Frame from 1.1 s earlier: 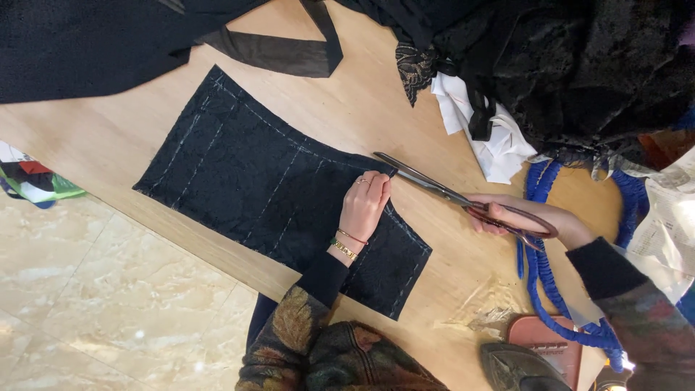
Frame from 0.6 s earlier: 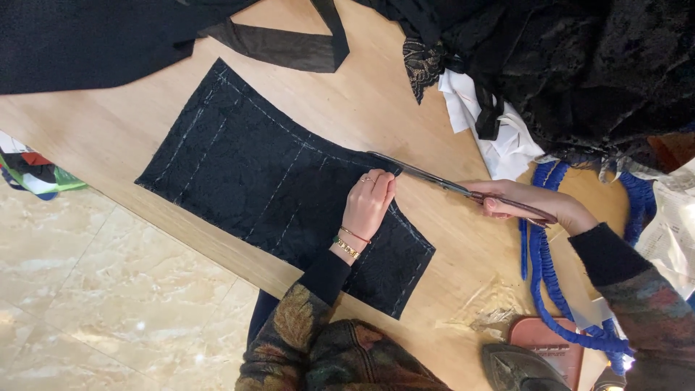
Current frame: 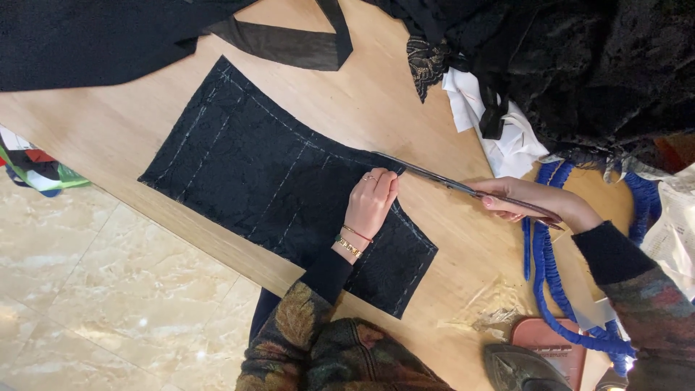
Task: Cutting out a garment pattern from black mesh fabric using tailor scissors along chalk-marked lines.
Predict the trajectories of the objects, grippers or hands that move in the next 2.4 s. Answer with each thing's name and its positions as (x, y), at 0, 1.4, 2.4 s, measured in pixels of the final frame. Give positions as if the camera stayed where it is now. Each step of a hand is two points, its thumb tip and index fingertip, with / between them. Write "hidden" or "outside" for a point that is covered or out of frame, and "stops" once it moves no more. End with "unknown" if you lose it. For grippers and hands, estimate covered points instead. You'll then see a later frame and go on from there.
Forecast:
tailor scissors with reddish-brown handles: (469, 190) (448, 185) (459, 168)
right hand: (478, 202)/(455, 193) (445, 191)/(423, 179) (462, 182)/(450, 181)

